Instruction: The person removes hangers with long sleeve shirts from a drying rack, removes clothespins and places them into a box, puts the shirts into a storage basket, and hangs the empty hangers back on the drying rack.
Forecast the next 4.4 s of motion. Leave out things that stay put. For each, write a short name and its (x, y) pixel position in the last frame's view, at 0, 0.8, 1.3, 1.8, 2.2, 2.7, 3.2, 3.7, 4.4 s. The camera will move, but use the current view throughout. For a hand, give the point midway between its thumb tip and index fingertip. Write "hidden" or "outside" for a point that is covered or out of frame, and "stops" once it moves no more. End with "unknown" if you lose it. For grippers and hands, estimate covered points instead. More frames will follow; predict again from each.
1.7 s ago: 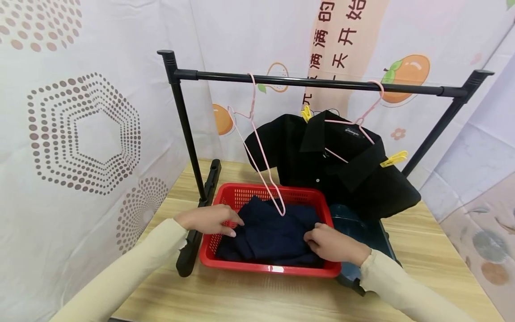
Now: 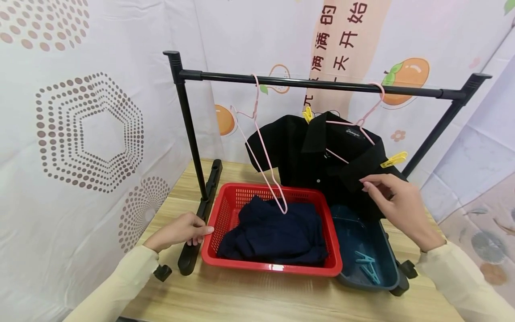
black collared shirt: (336, 171) (336, 171) (336, 171) (332, 170) (332, 172) (327, 173) (317, 166) (311, 184) (297, 205)
pink wire hanger: (360, 127) (360, 127) (360, 126) (357, 126) (357, 127) (335, 125) (323, 113) (315, 147) (289, 174)
yellow clothespin: (394, 160) (394, 160) (394, 160) (388, 163) (389, 164) (375, 157) (364, 147) (359, 177) (331, 204)
yellow clothespin: (308, 115) (308, 115) (308, 115) (308, 111) (308, 113) (286, 117) (269, 106) (262, 142) (241, 170)
right hand: (366, 184) (409, 173) (403, 186) (392, 188) (394, 190) (384, 183) (373, 174) (368, 203) (339, 228)

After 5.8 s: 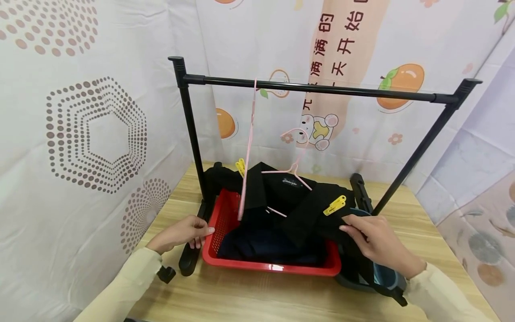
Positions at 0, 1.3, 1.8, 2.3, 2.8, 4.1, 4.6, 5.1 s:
black collared shirt: (298, 206) (278, 224) stops
pink wire hanger: (293, 173) (273, 202) (272, 206) (271, 201) stops
yellow clothespin: (335, 206) (314, 226) (312, 221) (312, 221) (312, 221) (312, 221) (311, 217) (312, 217)
yellow clothespin: (241, 167) (222, 210) stops
left hand: (205, 237) (200, 238) (185, 203) (212, 223) (215, 224) (218, 231) stops
right hand: (342, 233) (323, 249) (320, 248) (322, 242) (324, 238) (318, 223) (310, 215) (312, 215)

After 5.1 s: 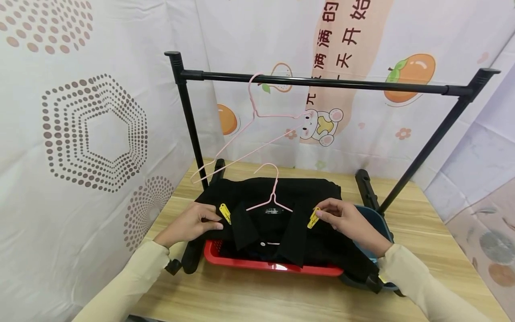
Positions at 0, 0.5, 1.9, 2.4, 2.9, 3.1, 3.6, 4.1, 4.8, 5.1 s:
yellow clothespin: (314, 217) (314, 218) (325, 210) (325, 207) (330, 208) (333, 209) (345, 208) (355, 209) (367, 214) (370, 217)
right hand: (315, 214) (316, 213) (330, 203) (331, 202) (336, 203) (340, 203) (352, 203) (361, 204) (374, 208) (377, 211)

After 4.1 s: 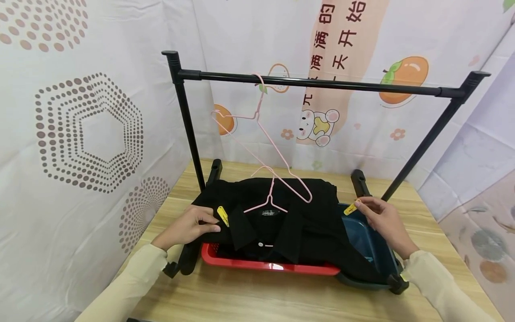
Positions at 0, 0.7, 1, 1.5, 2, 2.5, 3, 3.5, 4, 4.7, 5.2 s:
yellow clothespin: (352, 208) (363, 213) (366, 217) (368, 222) (371, 226) (369, 235) (365, 235) (355, 233) stops
right hand: (358, 203) (370, 208) (373, 211) (370, 217) (369, 224) (366, 231) (366, 232) (364, 231) (357, 224) (338, 219) (319, 222)

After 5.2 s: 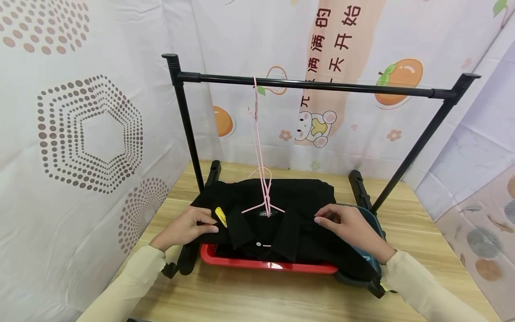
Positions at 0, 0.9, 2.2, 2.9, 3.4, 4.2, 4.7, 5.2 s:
black collared shirt: (275, 224) (275, 224) (287, 207) (288, 214) (286, 215) (282, 219) stops
right hand: (316, 222) (279, 224) (224, 215) (216, 218) (208, 219) (208, 218) (205, 216) (211, 217)

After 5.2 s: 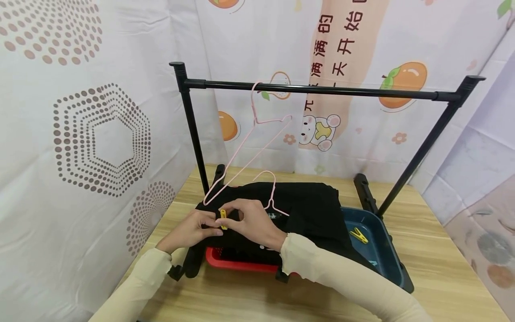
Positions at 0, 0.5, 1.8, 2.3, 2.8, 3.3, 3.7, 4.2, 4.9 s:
black collared shirt: (285, 223) (293, 221) (278, 236) (280, 233) (275, 227) stops
yellow clothespin: (224, 219) (233, 223) (262, 221) (273, 221) (283, 220) (294, 219) (302, 215) (312, 213) (331, 216)
right hand: (216, 219) (226, 222) (259, 219) (271, 218) (282, 217) (294, 215) (303, 210) (315, 208) (336, 212)

